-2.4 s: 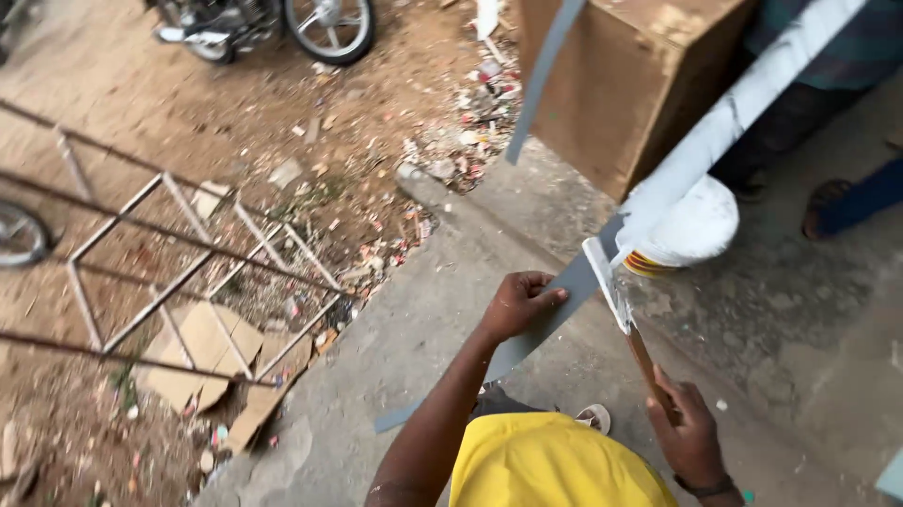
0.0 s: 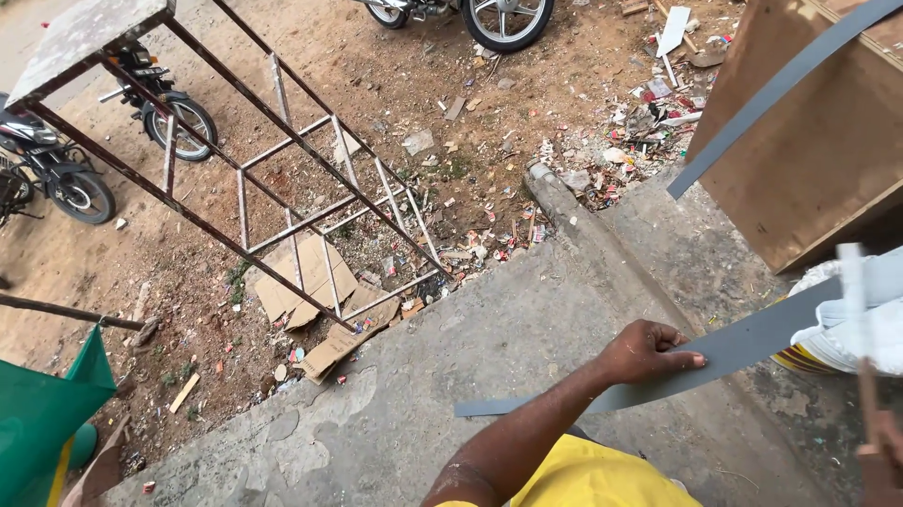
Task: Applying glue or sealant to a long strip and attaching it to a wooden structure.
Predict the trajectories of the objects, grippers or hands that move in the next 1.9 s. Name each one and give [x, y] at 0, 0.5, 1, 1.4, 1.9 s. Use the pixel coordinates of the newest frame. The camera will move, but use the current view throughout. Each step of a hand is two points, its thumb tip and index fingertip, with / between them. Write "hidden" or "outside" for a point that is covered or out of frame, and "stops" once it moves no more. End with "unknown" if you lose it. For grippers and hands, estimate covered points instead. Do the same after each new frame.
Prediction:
long grey laminate strip: [762, 335] [761, 331] [753, 347] [736, 347] [774, 328]
wooden glue spreader stick: hidden [810, 423] [837, 383] [789, 415] [859, 373]
left hand: [698, 363]/[689, 358] [693, 360]/[684, 354] [705, 390]/[694, 377] [704, 379]/[696, 368] [698, 379]/[679, 373]

